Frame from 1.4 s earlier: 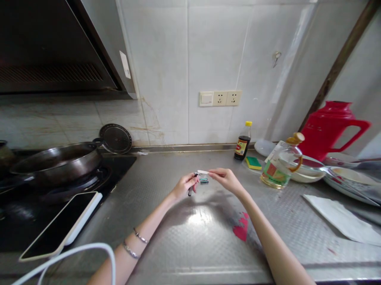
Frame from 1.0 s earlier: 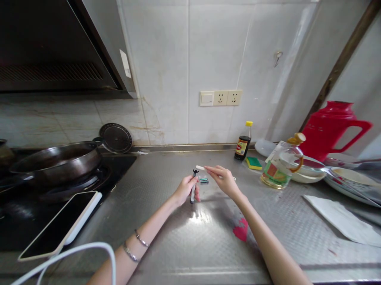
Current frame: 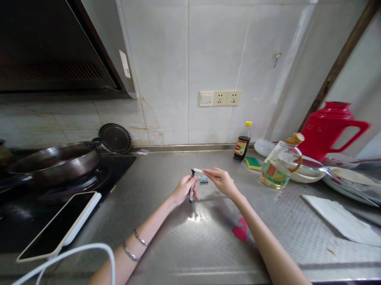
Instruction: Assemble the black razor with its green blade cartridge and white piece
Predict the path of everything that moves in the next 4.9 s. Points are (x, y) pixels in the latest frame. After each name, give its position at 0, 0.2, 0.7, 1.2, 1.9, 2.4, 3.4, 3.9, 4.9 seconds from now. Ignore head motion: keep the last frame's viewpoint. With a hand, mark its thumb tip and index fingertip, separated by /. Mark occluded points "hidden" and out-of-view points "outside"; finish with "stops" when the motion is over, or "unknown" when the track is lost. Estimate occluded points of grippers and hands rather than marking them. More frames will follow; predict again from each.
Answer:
black and silver razor handle: (192, 186) (191, 185) (184, 179) (179, 177) (178, 177) (178, 177) (181, 180) stops
white toothbrush: (212, 175) (211, 175) (210, 173) (204, 179) (199, 184) (192, 197) stops
left hand: (197, 177)/(196, 181) (196, 176)/(195, 181) (186, 169)/(186, 174) (181, 166)/(182, 171) (180, 166)/(181, 170) (180, 167)/(181, 171) (186, 171)/(186, 175) (189, 173)/(189, 178) (193, 175)/(189, 177)
right hand: (207, 174)/(202, 171) (206, 176)/(202, 172) (210, 174)/(207, 171) (205, 179)/(205, 178) (204, 182)/(202, 187) (198, 184)/(198, 187) (210, 177)/(208, 178) (205, 178)/(203, 179) (204, 174)/(203, 177)

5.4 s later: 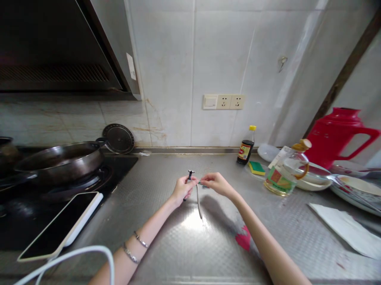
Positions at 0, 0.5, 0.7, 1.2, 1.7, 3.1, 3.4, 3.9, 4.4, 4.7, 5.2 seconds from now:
black and silver razor handle: (188, 185) (187, 183) (185, 182) (186, 183) (187, 182) (203, 190) stops
green blade cartridge: (201, 183) (199, 179) (198, 178) (199, 178) (201, 173) stops
left hand: (199, 180)/(196, 181) (196, 178)/(194, 180) (195, 177)/(191, 179) (196, 178)/(192, 182) (187, 173)/(192, 175) (208, 187)/(205, 185) stops
right hand: (201, 182)/(200, 184) (203, 178)/(200, 175) (204, 178)/(200, 174) (203, 180)/(199, 179) (205, 175)/(203, 177) stops

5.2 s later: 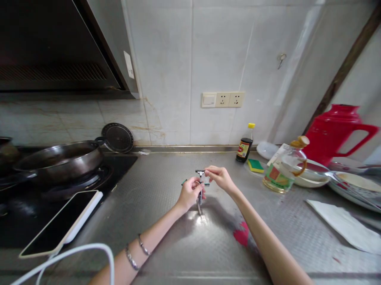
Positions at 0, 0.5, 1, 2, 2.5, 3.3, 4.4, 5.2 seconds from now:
black and silver razor handle: (201, 188) (201, 188) (201, 188) (189, 180) (192, 181) (192, 185) (187, 188) (190, 193)
green blade cartridge: (200, 171) (200, 171) (199, 170) (183, 165) (186, 167) (190, 174) (186, 178) (188, 177)
left hand: (205, 184)/(203, 183) (205, 183)/(202, 184) (205, 183)/(203, 183) (193, 173)/(188, 174) (195, 176)/(190, 176) (184, 185)/(180, 183) (175, 187)/(175, 189) (177, 184)/(177, 187)
right hand: (206, 173)/(203, 175) (205, 173)/(202, 175) (205, 172)/(201, 174) (190, 186)/(195, 190) (193, 189)/(195, 193) (194, 189)/(196, 197) (188, 192)/(192, 193) (195, 181)/(199, 188)

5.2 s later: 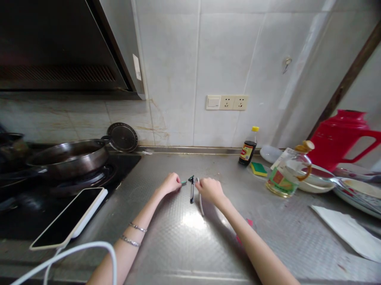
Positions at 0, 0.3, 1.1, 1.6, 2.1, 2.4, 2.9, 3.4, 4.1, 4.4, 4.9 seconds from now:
small green blade cover: (184, 184) (194, 182) (204, 189) (211, 180) (208, 182) stops
left hand: (180, 185)/(180, 187) (190, 183)/(190, 183) (200, 191)/(200, 191) (201, 189)/(203, 181) (208, 190)/(207, 173) (207, 188)/(208, 174) (206, 187)/(207, 174) (206, 187)/(207, 175) (195, 186)/(192, 188) (198, 195)/(191, 196) (195, 191)/(191, 194)
right hand: (198, 182)/(202, 189) (207, 177)/(207, 182) (204, 187)/(205, 190) (210, 178)/(213, 183) (209, 178)/(210, 182) (209, 180)/(209, 183) (210, 181)/(208, 183) (209, 180)/(209, 182) (212, 177)/(211, 179) (210, 182)/(209, 185) (205, 185)/(208, 192)

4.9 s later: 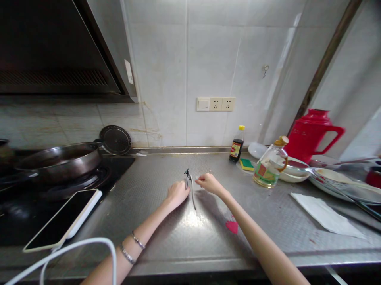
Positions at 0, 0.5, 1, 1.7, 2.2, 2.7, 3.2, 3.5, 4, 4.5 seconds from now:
black and silver razor handle: (187, 182) (204, 176) (223, 183) stops
white toothbrush: (192, 192) (192, 192) (194, 193) (194, 191) (207, 188) (228, 184) (234, 187) stops
green blade cartridge: (186, 171) (201, 165) (219, 173) stops
small green blade cover: (200, 180) (200, 180) (200, 180) (200, 180) (200, 180) (201, 180) (201, 180) (201, 179) (202, 179) (217, 182)
clear plastic cartridge case: (200, 180) (200, 180) (200, 180) (200, 180) (200, 180) (200, 180) (201, 180) (201, 179) (201, 179) (217, 182)
left hand: (188, 187)/(185, 190) (204, 187)/(198, 189) (196, 193)/(192, 194) (193, 190)/(191, 193) (206, 189)/(203, 190) (208, 186)/(205, 183) (201, 186)/(198, 178) (202, 185)/(197, 178) (204, 184)/(199, 177) (218, 189)/(213, 177)
right hand: (197, 181)/(200, 187) (204, 176)/(207, 185) (221, 180)/(225, 185) (222, 182)/(226, 185) (204, 178)/(210, 186) (224, 175)/(228, 181) (230, 181)/(235, 185) (227, 180)/(233, 185) (228, 176)/(230, 176) (221, 190)/(213, 178)

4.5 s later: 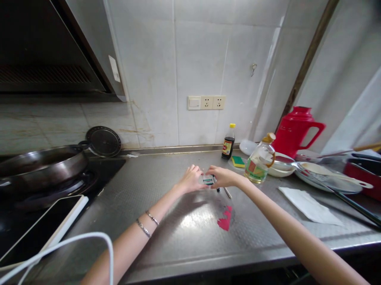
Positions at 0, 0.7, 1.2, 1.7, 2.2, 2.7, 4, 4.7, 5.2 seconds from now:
black and silver razor handle: (217, 188) (217, 188) (217, 188) (217, 188) (217, 188) (217, 188) (215, 181) (192, 177) (185, 177)
green blade cartridge: (211, 172) (211, 172) (211, 172) (211, 172) (211, 172) (211, 172) (211, 172) (193, 166) (187, 168)
small green blade cover: (208, 180) (230, 180) stops
clear plastic cartridge case: (208, 180) (230, 180) stops
left hand: (209, 188)/(204, 176) (196, 181)/(193, 172) (182, 181)/(182, 176) (169, 182)/(169, 179) (169, 182)/(170, 180) (168, 183)/(170, 180) (168, 184)/(170, 180) (197, 191)/(191, 190) (189, 190)/(186, 192)
right hand: (212, 189)/(204, 177) (234, 185)/(228, 176) (229, 179)/(223, 169) (208, 173)/(203, 170) (193, 181)/(191, 177) (195, 181)/(191, 178) (215, 179)/(216, 180) (194, 175)/(196, 179) (188, 176)/(190, 178)

